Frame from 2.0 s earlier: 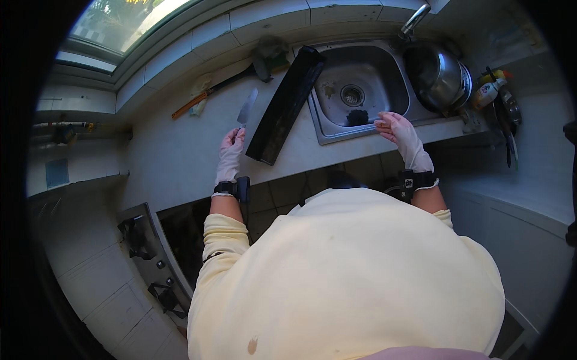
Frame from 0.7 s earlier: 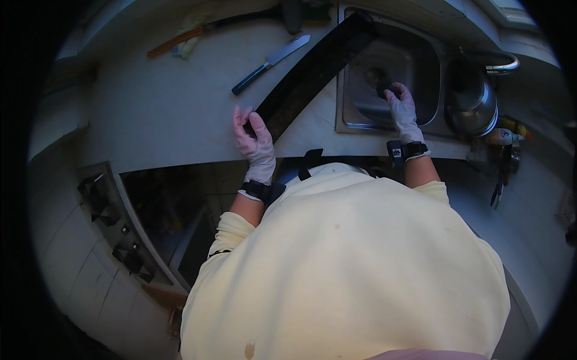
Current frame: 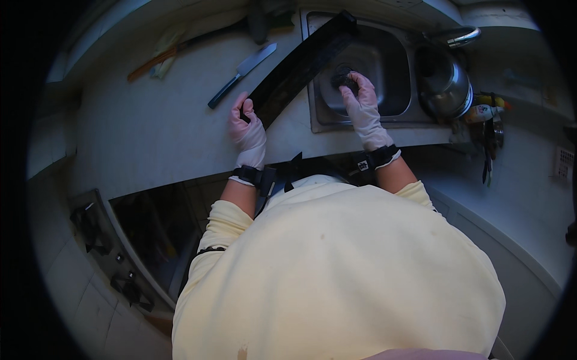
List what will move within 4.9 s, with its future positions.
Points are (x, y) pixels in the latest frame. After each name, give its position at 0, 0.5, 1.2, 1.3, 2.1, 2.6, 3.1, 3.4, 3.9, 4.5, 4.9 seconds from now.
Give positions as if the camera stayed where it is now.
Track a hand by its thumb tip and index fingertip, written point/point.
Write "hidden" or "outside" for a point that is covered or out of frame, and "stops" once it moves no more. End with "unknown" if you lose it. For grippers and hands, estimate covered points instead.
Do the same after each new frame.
steel wool scrubber: (345, 81) (260, 114) (304, 83) (311, 74) (287, 99) (334, 55) (322, 62) (278, 105) (292, 91) (276, 110) (301, 79)
right hand: (342, 89)/(349, 76) (270, 123)/(263, 115) (304, 89)/(298, 78) (307, 81)/(303, 69) (290, 101)/(284, 92) (335, 55)/(330, 46) (319, 65)/(321, 54) (283, 110)/(279, 97) (291, 96)/(288, 83) (282, 110)/(272, 105) (302, 85)/(295, 73)

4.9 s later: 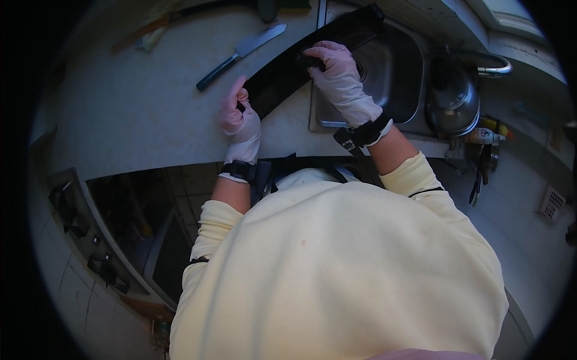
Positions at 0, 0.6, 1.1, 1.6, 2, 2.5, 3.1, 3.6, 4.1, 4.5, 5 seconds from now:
long black grease tray: (308, 56) (308, 55) (308, 57) (309, 58) (310, 58) (310, 58) (309, 58) (310, 57) (310, 57) (303, 56) (296, 49)
steel wool scrubber: (310, 61) (257, 107) (257, 107) (256, 106) (255, 101) (263, 100) (256, 107) (255, 112) (252, 108) (257, 97) (271, 74)
right hand: (310, 67)/(305, 54) (264, 115)/(256, 104) (261, 118)/(256, 109) (268, 118)/(259, 109) (263, 122)/(254, 114) (268, 114)/(260, 107) (260, 110)/(252, 100) (258, 105)/(255, 100) (257, 105)/(256, 99) (268, 95)/(263, 82) (272, 76)/(276, 55)

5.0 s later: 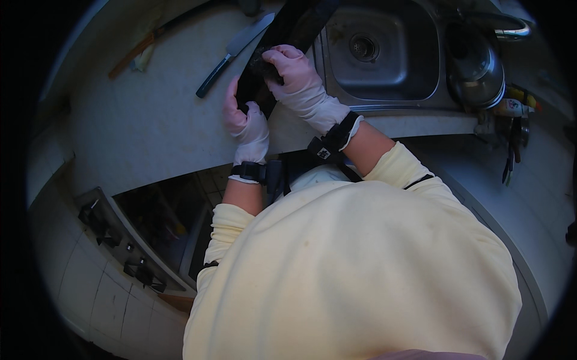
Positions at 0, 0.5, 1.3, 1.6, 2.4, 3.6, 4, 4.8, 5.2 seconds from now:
long black grease tray: (288, 38) (296, 34) (300, 35) (301, 36) (300, 34) (306, 32) (305, 33) (306, 31) (311, 34)
steel wool scrubber: (267, 68) (287, 47) (258, 87) (279, 63) (261, 86) (266, 89) (271, 83) (261, 86) (276, 72)
right hand: (269, 71)/(267, 48) (289, 55)/(285, 38) (276, 82)/(263, 70) (283, 68)/(273, 57) (276, 81)/(266, 77) (284, 81)/(271, 74) (292, 72)/(278, 64) (272, 80)/(264, 68) (283, 68)/(275, 61)

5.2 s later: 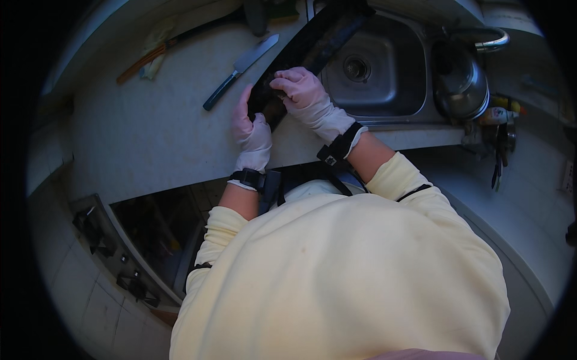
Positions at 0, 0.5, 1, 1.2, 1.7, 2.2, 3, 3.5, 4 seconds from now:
long black grease tray: (308, 56) (306, 54) (309, 56) (309, 57) (306, 57) (306, 56) (306, 59) (309, 65) (310, 68)
steel wool scrubber: (277, 90) (276, 94) (276, 90) (285, 84) (279, 87) (273, 97) (299, 67) (330, 51) (350, 46)
right hand: (282, 87)/(276, 81) (283, 89)/(274, 82) (277, 97)/(271, 91) (283, 93)/(275, 83) (283, 82)/(278, 73) (284, 89)/(276, 80) (295, 74)/(288, 65) (330, 59)/(326, 46) (348, 51)/(345, 44)

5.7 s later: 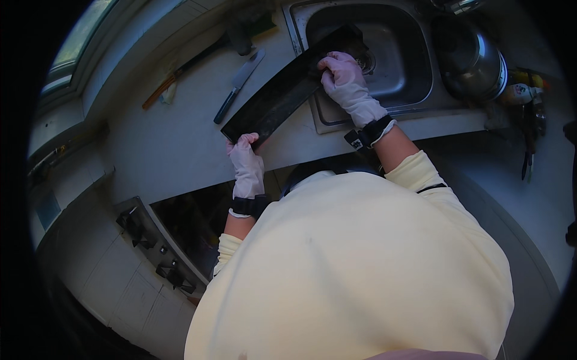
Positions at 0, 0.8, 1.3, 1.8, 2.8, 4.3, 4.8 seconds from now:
long black grease tray: (290, 87) (289, 81) (301, 82) (305, 78) (313, 78) (303, 83) (307, 82)
steel wool scrubber: (324, 70) (251, 141) (258, 136) (264, 134) (309, 91) (355, 60) (383, 57)
left hand: (244, 135)/(229, 130) (232, 125)/(251, 116) (246, 118)/(259, 114) (254, 116)/(265, 114) (258, 109)/(267, 103) (266, 129)/(261, 117) (259, 117)/(260, 110)
right hand: (329, 72)/(323, 66) (254, 148)/(248, 141) (271, 144)/(264, 139) (281, 144)/(276, 141) (307, 97)/(298, 88) (344, 60)/(355, 39) (398, 60)/(392, 54)

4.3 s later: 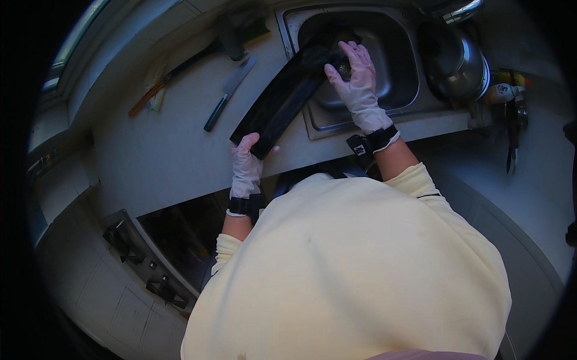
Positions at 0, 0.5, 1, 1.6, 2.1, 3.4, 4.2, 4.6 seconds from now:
long black grease tray: (290, 90) (294, 89) (293, 85) (291, 83) (282, 77) (277, 76) stops
steel wool scrubber: (341, 67) (367, 63) (367, 76) (418, 58) hidden (363, 59) (374, 54) (368, 49)
left hand: (255, 136)/(249, 125) (248, 124)/(248, 118) (243, 119)/(244, 116) (235, 125)/(238, 121) (236, 131)/(226, 130) (230, 132)/(232, 129) stops
right hand: (331, 66)/(341, 46) (381, 65)/(375, 60) (377, 78)/(373, 76) (422, 59)/(419, 58) (433, 10)/(427, 8) (370, 52)/(356, 52) (379, 43)/(371, 45) (375, 41)/(366, 43)

